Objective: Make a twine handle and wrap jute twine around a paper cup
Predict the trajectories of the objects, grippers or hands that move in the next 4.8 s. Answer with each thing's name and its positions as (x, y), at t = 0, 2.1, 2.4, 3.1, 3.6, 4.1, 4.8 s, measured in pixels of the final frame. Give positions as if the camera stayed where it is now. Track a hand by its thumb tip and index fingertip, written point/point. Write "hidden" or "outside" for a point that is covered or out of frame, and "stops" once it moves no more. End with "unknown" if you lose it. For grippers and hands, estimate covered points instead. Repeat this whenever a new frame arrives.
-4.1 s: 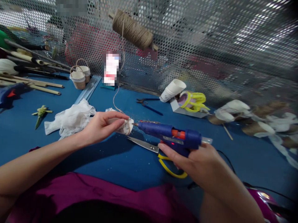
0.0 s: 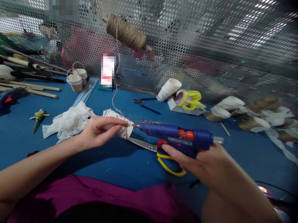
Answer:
blue hot glue gun: (182, 136) hidden (182, 134) (174, 141) (180, 132) (174, 127) (153, 120)
white printed paper cup: (121, 125) (122, 126) (122, 125) (121, 127) (121, 128) (122, 128) (126, 133)
jute twine strand: (115, 92) (116, 93) (115, 92) (115, 94) (117, 93) (119, 92) (120, 89)
left hand: (120, 127)/(127, 125) (120, 129)/(128, 127) (120, 125)/(128, 125) (120, 121)/(125, 122) (121, 123)/(126, 123) (119, 124)/(128, 124) (124, 137)/(132, 135)

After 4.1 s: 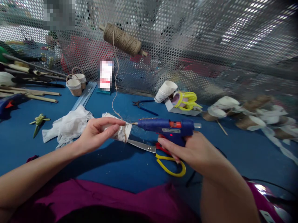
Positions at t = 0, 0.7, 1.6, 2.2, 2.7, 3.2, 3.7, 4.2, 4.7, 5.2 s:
blue hot glue gun: (170, 128) (151, 122) hidden hidden hidden hidden hidden hidden hidden (149, 122)
white printed paper cup: (121, 130) (124, 135) (123, 141) (124, 143) (125, 145) (125, 142) (125, 141) (124, 140) stops
jute twine strand: (116, 95) (118, 93) (146, 90) (141, 93) (142, 93) (139, 94) (141, 94) (135, 95) (137, 95) (132, 95)
left hand: (118, 126)/(125, 126) (122, 138)/(130, 137) (125, 134)/(129, 133) (126, 136)/(130, 135) (126, 138)/(130, 137) (125, 138)/(130, 136) (124, 137)/(130, 136) (123, 138)/(129, 136) stops
right hand: (158, 139)/(172, 153) (150, 123)/(152, 124) (142, 121)/(136, 125) (138, 120)/(134, 125) (137, 121)/(133, 126) (136, 121)/(132, 126) (136, 120)/(133, 126) (133, 123)/(130, 127) (135, 122)/(132, 127) (130, 125)/(128, 130)

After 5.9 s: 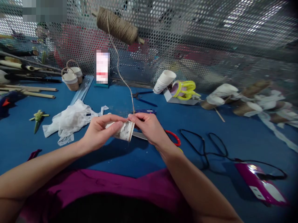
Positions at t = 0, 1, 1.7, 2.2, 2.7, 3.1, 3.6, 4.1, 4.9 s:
blue hot glue gun: (147, 111) (147, 111) hidden hidden (152, 114) (171, 119) (153, 136) (153, 129) (147, 131)
white printed paper cup: (122, 129) (122, 122) (121, 122) (121, 124) (122, 120) (116, 126) (111, 127) (112, 123) (110, 125)
jute twine strand: (126, 84) (122, 81) (118, 82) (115, 81) (114, 78) (112, 78) (110, 84) (110, 82) (108, 84)
left hand: (121, 123)/(126, 122) (123, 134)/(132, 132) (122, 124)/(127, 113) (121, 123)/(127, 119) (121, 120)/(126, 114) (117, 122)/(120, 117) (114, 123)/(115, 120) (114, 119)/(115, 116) (112, 120)/(114, 118)
right hand: (128, 115)/(128, 124) (132, 118)/(135, 123) (135, 114)/(132, 112) (139, 111)/(137, 108) (151, 119)/(155, 117) (154, 131)/(152, 134) (143, 141)/(143, 140) (146, 135)/(143, 132) (141, 133)/(139, 135)

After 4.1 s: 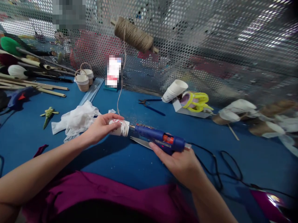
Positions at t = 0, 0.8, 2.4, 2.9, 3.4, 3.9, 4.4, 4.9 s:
blue hot glue gun: (162, 139) (156, 141) hidden (164, 142) stops
left hand: (122, 124)/(123, 121) (119, 125)/(121, 123) (120, 129)/(123, 125) stops

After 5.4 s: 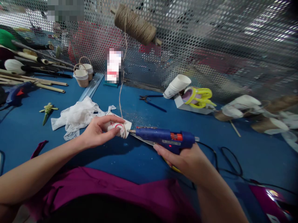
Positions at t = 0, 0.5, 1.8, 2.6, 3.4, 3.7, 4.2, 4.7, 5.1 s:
blue hot glue gun: (169, 138) (171, 136) (174, 131) (173, 133) (160, 113) (154, 117) (156, 116) stops
white printed paper cup: (120, 128) (120, 127) (120, 127) (120, 127) (120, 128) (121, 130) (122, 133) (122, 135) (122, 136)
jute twine strand: (122, 85) (122, 85) (122, 85) (123, 85) (123, 81) (123, 82) (130, 81) (137, 83) (138, 85)
left hand: (119, 129)/(124, 124) (119, 129)/(124, 125) (118, 130)/(123, 125) (119, 131)/(124, 126) (120, 128)/(124, 124) (121, 131)/(125, 127) (122, 135)/(127, 130) (125, 131)/(126, 127) (126, 131)/(126, 128)
right hand: (158, 141)/(156, 147) (156, 143)/(161, 153) (156, 141)/(164, 151) (155, 141)/(161, 150) (157, 115)/(160, 122) (153, 117)/(157, 122) (125, 120)/(123, 124) (136, 124)/(133, 122) (136, 123)/(134, 121)

